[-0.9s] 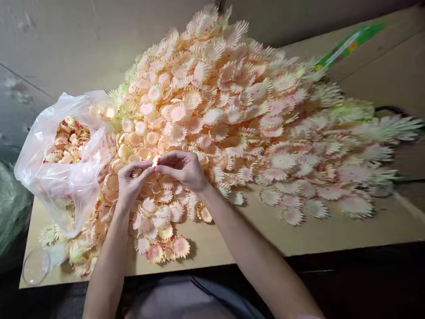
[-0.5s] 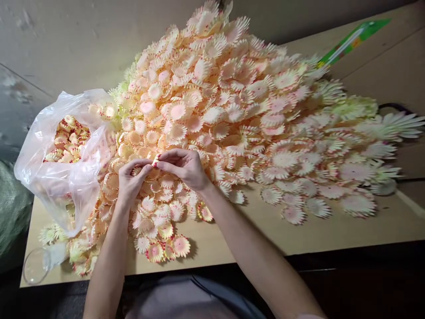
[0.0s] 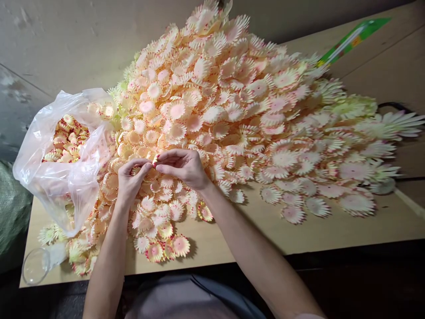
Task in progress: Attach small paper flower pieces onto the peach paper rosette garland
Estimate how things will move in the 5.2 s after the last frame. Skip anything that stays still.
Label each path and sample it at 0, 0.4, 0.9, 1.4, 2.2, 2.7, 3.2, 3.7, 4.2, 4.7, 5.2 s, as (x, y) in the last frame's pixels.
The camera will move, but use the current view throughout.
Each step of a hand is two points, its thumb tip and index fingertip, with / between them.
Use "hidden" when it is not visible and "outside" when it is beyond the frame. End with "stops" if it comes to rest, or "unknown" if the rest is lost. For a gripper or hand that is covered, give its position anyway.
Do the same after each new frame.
small stack of red-tipped paper flower pieces: (154, 163) (154, 163) (153, 163) (154, 164) (154, 165) (154, 163) (155, 165) (155, 164) (154, 164) (136, 169) (133, 172)
left hand: (151, 164)/(151, 164) (151, 165)/(151, 164) (152, 164)/(151, 163) (153, 166)/(152, 166) (152, 166)/(151, 168) (152, 165)/(150, 167) (152, 166)/(151, 167) (153, 167)/(150, 162) (153, 167)/(143, 164) (150, 166)/(137, 165) (139, 166)/(136, 163)
right hand: (157, 171)/(159, 160) (158, 170)/(158, 161) (157, 168)/(159, 161) (158, 166)/(169, 164) (157, 170)/(168, 166) (158, 167)/(169, 165) (159, 167)/(169, 165) (159, 167)/(168, 164) (158, 166)/(159, 161) (162, 160)/(168, 154) (174, 148)/(179, 144)

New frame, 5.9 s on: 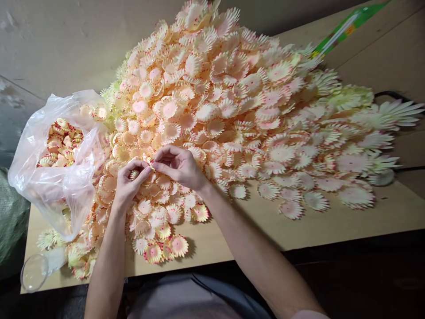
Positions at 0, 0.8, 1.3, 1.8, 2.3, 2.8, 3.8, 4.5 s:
small stack of red-tipped paper flower pieces: (150, 166) (151, 166) (149, 161) (128, 173) (148, 162) (149, 165) (149, 169) (145, 171)
left hand: (152, 170)/(149, 171) (149, 169)/(147, 171) (142, 164)/(140, 167) (138, 165)/(138, 156) (145, 168)/(143, 164) (150, 173)/(148, 169) (149, 174)/(144, 163) (145, 168)/(138, 166)
right hand: (152, 169)/(157, 162) (154, 165)/(156, 162) (158, 158)/(164, 150) (163, 153)/(166, 147) (152, 165)/(154, 164) (151, 170)/(153, 172) (154, 170)/(152, 173) (145, 187)/(152, 172)

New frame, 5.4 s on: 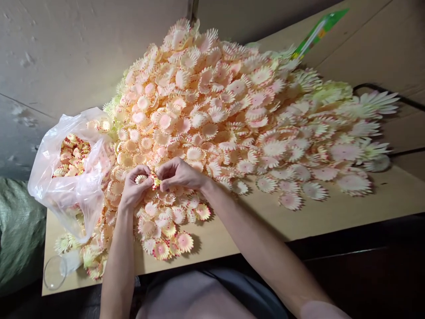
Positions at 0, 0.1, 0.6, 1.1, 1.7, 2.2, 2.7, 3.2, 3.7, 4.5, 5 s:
small stack of red-tipped paper flower pieces: (154, 180) (153, 180) (153, 180) (153, 172) stops
left hand: (153, 181)/(148, 175) (153, 182)/(148, 176) (153, 185)/(146, 177) (153, 175)/(151, 170) (149, 172)/(149, 172) (151, 174)/(149, 173) (150, 173)/(148, 171) stops
right hand: (160, 190)/(160, 183) (160, 191)/(161, 185) (156, 189)/(156, 185) (158, 178)/(156, 176) (159, 177)/(154, 174) (156, 181)/(153, 176) (154, 180)/(152, 176) (155, 178)/(152, 177) (156, 177)/(153, 175) (155, 172)/(153, 174) (154, 175)/(149, 173)

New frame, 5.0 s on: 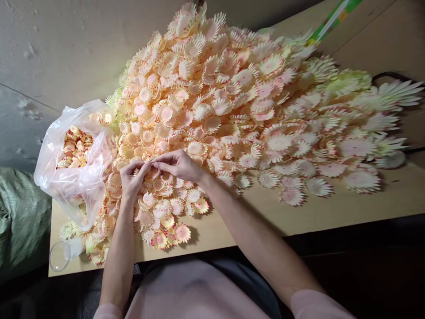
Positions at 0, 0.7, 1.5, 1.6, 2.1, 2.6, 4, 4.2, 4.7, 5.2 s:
small stack of red-tipped paper flower pieces: (151, 163) (151, 163) (152, 162) (151, 162) (140, 160) (151, 161) stops
left hand: (150, 164)/(149, 168) (151, 165)/(150, 167) (152, 165)/(150, 167) (150, 163)/(148, 165) (136, 161)/(134, 166) (148, 161)/(145, 166) stops
right hand: (153, 167)/(149, 166) (154, 166)/(149, 166) (155, 166)/(151, 166) (155, 165)/(153, 166) (172, 155)/(179, 160) (153, 167)/(156, 167) (157, 167)/(154, 166) (156, 168)/(153, 166) stops

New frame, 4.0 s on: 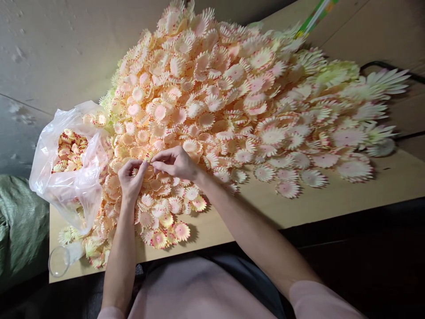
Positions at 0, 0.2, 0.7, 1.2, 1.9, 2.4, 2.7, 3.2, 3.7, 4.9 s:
small stack of red-tipped paper flower pieces: (149, 162) (148, 162) (148, 163) (148, 163) (149, 162) (144, 160) (129, 158) (147, 163) (147, 162) (149, 160)
left hand: (147, 162)/(145, 165) (146, 162)/(144, 165) (145, 162)/(144, 165) (146, 162)/(144, 165) (145, 161)/(144, 165) (137, 160)/(136, 165) (124, 159)/(125, 165) (145, 162)/(142, 166) (146, 164)/(144, 166) (145, 162)/(139, 159)
right hand: (153, 167)/(150, 166) (152, 168)/(149, 166) (151, 170)/(149, 167) (150, 170)/(149, 167) (153, 168)/(151, 166) (163, 153)/(168, 158) (168, 139)/(174, 152) (150, 166)/(153, 169) (151, 165)/(152, 167) (155, 162)/(153, 161)

